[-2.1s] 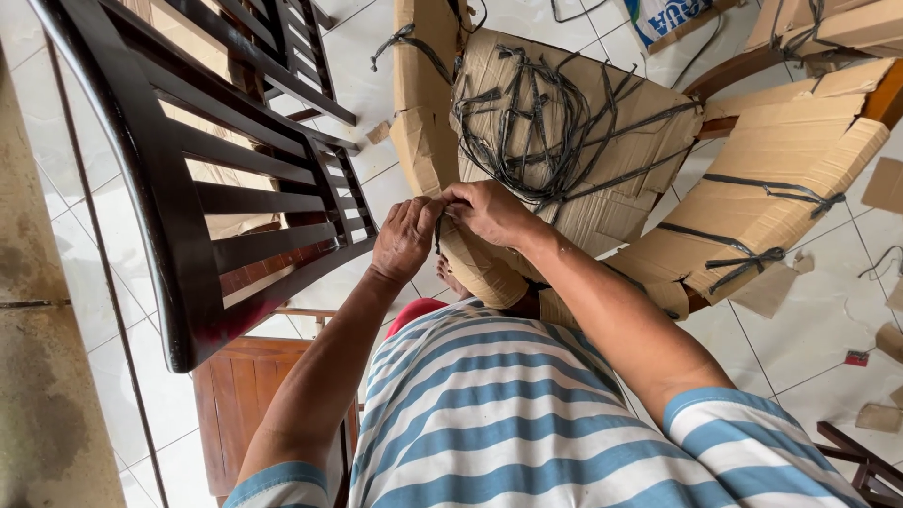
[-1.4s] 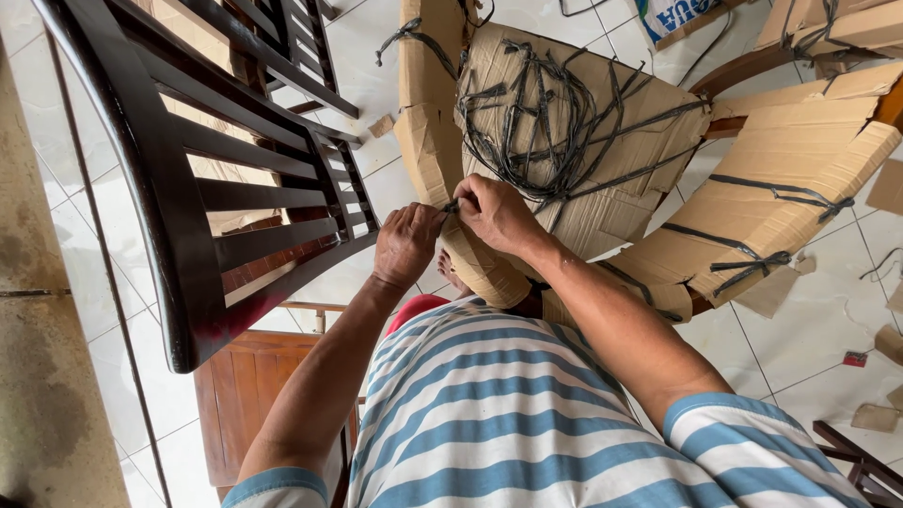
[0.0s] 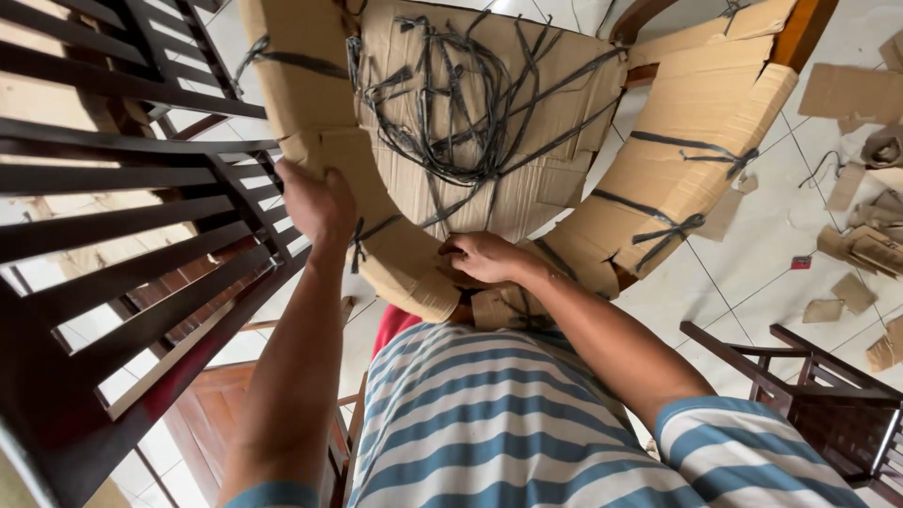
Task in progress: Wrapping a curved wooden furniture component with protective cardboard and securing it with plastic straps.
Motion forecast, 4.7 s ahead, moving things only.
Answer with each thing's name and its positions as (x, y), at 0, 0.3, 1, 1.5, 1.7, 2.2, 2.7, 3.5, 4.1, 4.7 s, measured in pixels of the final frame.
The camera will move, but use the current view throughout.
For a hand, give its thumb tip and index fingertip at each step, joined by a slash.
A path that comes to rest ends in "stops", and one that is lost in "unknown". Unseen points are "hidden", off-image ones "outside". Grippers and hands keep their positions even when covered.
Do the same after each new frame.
cardboard-wrapped curved wooden chair: (501, 176) (490, 167) (492, 173) (504, 159) (520, 133) stops
black plastic strap: hidden hidden (510, 162) (543, 127) (568, 146) (461, 253) (459, 232) (498, 189) (422, 171) (375, 228)
left hand: (332, 174)/(302, 164) (328, 181)/(298, 171) (331, 181)/(306, 175) (338, 175)/(276, 153) (415, 183)/(376, 150) (422, 230)/(455, 228) (388, 235)/(426, 215) (375, 248)/(388, 232) (318, 263)/(329, 263) (338, 207)/(350, 210)
right hand: (442, 252)/(447, 259) (491, 180)/(485, 173) (527, 141)/(532, 132) (592, 116)/(570, 83) (607, 156)/(577, 123) (501, 270)/(493, 254) (524, 226)/(517, 201) (538, 211)/(527, 207) (455, 162)/(450, 157) (382, 161)/(382, 163)

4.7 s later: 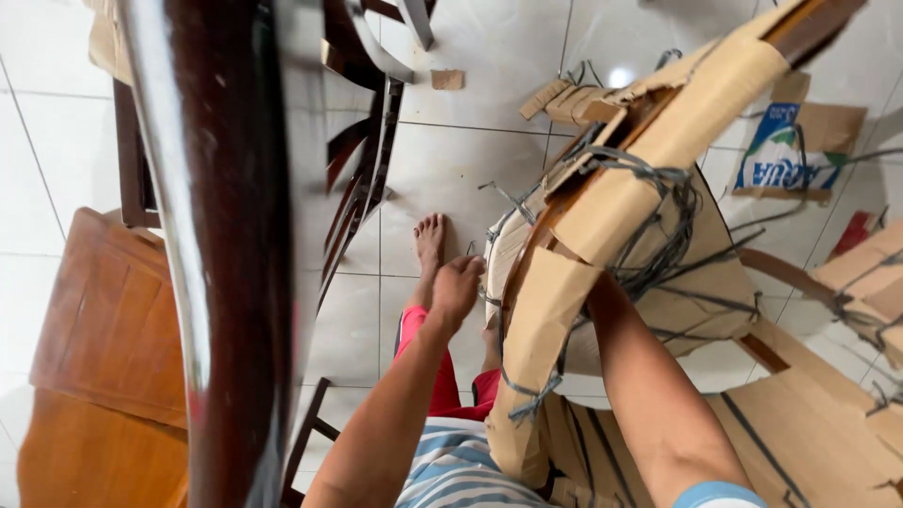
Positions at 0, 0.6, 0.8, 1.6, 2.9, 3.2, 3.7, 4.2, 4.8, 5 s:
black plastic strap: (488, 294) (505, 219) (490, 235) (629, 341) (657, 351) (613, 346) (608, 316) (606, 309) (596, 308) (592, 326)
left hand: (483, 257)/(481, 257) (498, 205)/(510, 209) (469, 212)/(477, 219) (614, 330)/(618, 320) (588, 352)/(605, 335) (594, 317)/(598, 308) (603, 327)/(588, 333) (608, 310)/(571, 322) (605, 312)/(602, 288) (611, 331)/(619, 295)
right hand: (544, 240)/(538, 236) (562, 277)/(547, 273) (572, 285)/(554, 281) (665, 384)/(649, 391) (626, 353)/(597, 352) (640, 384)/(632, 374) (632, 363)/(632, 322) (625, 350)/(619, 330) (584, 338)/(588, 330) (575, 343)/(567, 337)

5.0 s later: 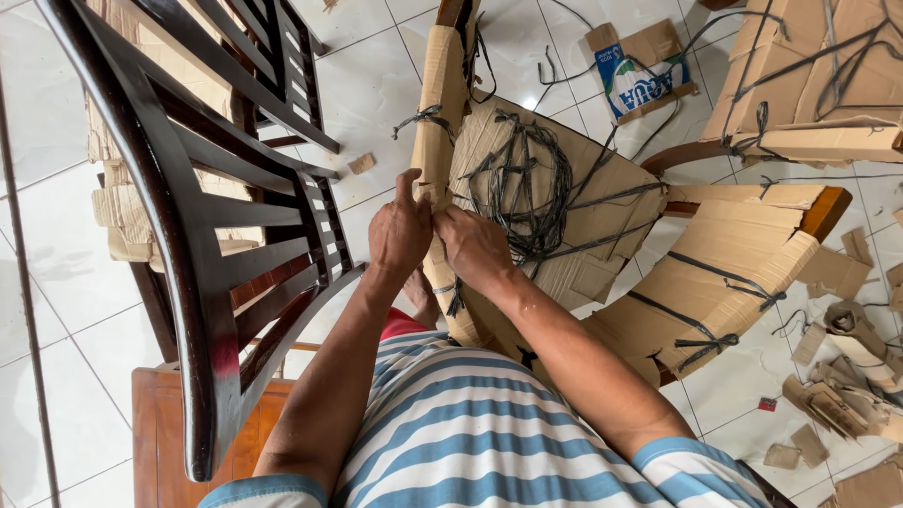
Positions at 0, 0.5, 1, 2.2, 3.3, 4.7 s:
black plastic strap: (430, 209) (427, 219) (428, 220) (425, 215) (425, 215) (450, 195)
left hand: (426, 198)/(418, 176) (437, 221)/(425, 215) (434, 215)/(422, 224) (432, 229)/(434, 242) (421, 225)/(420, 224) (445, 212)/(446, 206)
right hand: (441, 232)/(435, 232) (441, 220)/(436, 233) (440, 217)/(436, 232) (435, 211)/(443, 226) (435, 218)/(438, 222) (477, 171)/(456, 188)

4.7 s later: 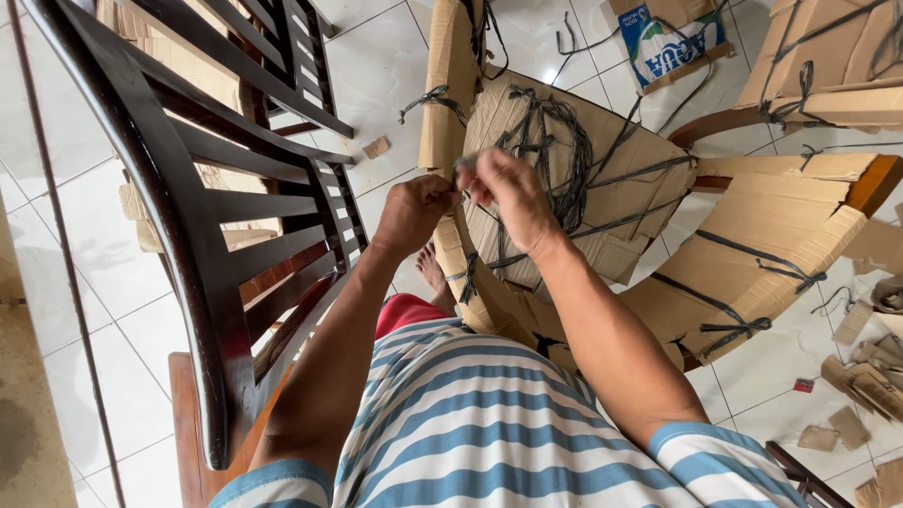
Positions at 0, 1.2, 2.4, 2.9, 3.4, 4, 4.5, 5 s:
cardboard-wrapped curved wooden chair: (607, 200) (607, 200) (607, 200) (607, 200) (607, 200) (607, 200) (605, 227) (622, 220)
black plastic strap: (459, 181) (430, 166) (435, 187) (433, 191) (439, 196) (466, 196) stops
left hand: (455, 198)/(456, 192) (436, 179)/(443, 186) (431, 198)/(429, 186) (441, 203)/(436, 203) (427, 209)/(425, 210) (442, 210)/(426, 203) (464, 225)/(431, 193) (473, 229)/(434, 200)
right hand: (484, 155)/(464, 173) (441, 190)/(445, 194) (443, 199)/(440, 202) (441, 189)/(436, 193) (452, 183)/(459, 191) (540, 218)/(538, 217) (707, 318)/(766, 333) (733, 319)/(750, 328)

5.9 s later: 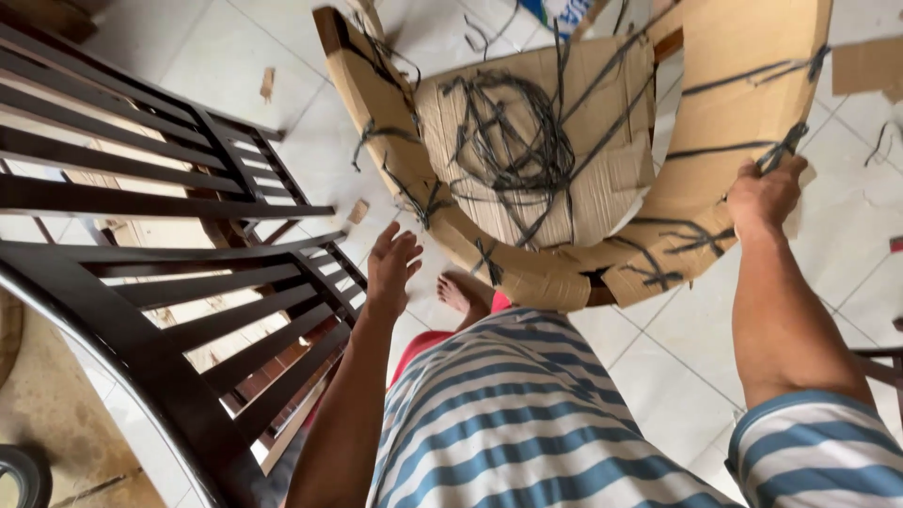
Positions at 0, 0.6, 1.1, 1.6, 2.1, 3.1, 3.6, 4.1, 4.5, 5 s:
cardboard-wrapped curved wooden chair: (557, 162) (555, 146) (549, 144) (551, 142) (546, 131) (563, 140) (556, 132) stops
black plastic strap: hidden hidden hidden hidden (515, 161) (534, 59) (474, 86) (449, 50) (442, 50) (529, 85)
left hand: (408, 230)/(398, 220) (376, 105)/(321, 98) (361, 87)/(344, 84) (366, 98)/(331, 81) (369, 90)/(331, 75) (374, 78)/(330, 68) (463, 20)/(498, 63) outside outside outside
right hand: (757, 158)/(783, 158) (749, 160)/(775, 157) (745, 152)/(772, 149) (567, 109)/(572, 92) (500, 180)/(510, 164) (542, 75)/(520, 84) (484, 130)/(482, 148) (604, 144)/(598, 156) (666, 143)/(655, 152) (720, 138)/(686, 154)

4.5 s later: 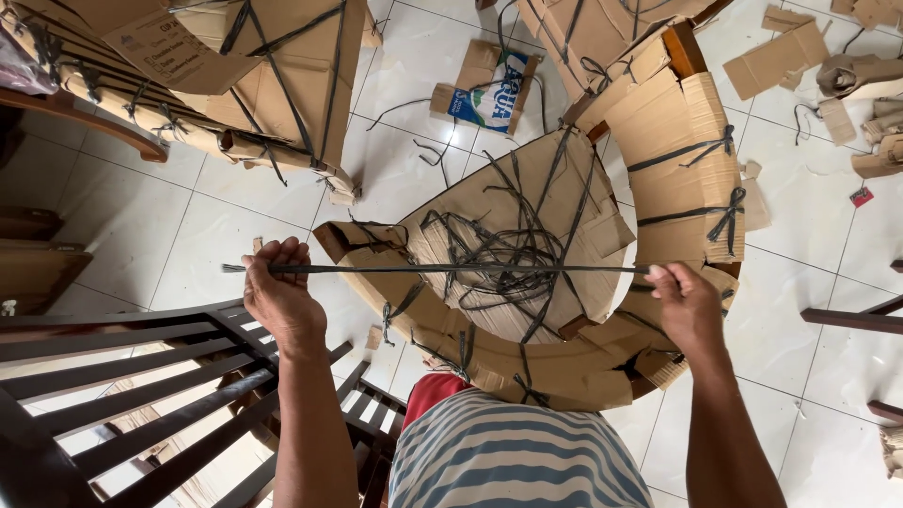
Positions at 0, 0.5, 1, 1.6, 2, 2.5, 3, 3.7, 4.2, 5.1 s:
black plastic strap: (451, 268) (525, 259) (503, 299) (469, 260) (504, 274) (479, 264) (488, 304) (504, 335) (511, 325) (514, 370)
left hand: (247, 255)/(278, 246) (330, 237)/(290, 235) (461, 257)/(487, 272) (511, 273)/(519, 289) (517, 313)/(521, 315) (373, 329)/(383, 336) (428, 367)/(435, 370) (474, 407)/(479, 409) (463, 394)/(460, 398) (500, 398)/(508, 392)
right hand: (655, 270)/(647, 275) (700, 269)/(678, 287) (548, 320)/(549, 328) (557, 276)/(540, 266) (507, 279)/(504, 292) (496, 268)/(491, 264) (497, 306)/(491, 310) (503, 327)/(510, 337) (532, 311)/(540, 321) (535, 371)/(543, 374)

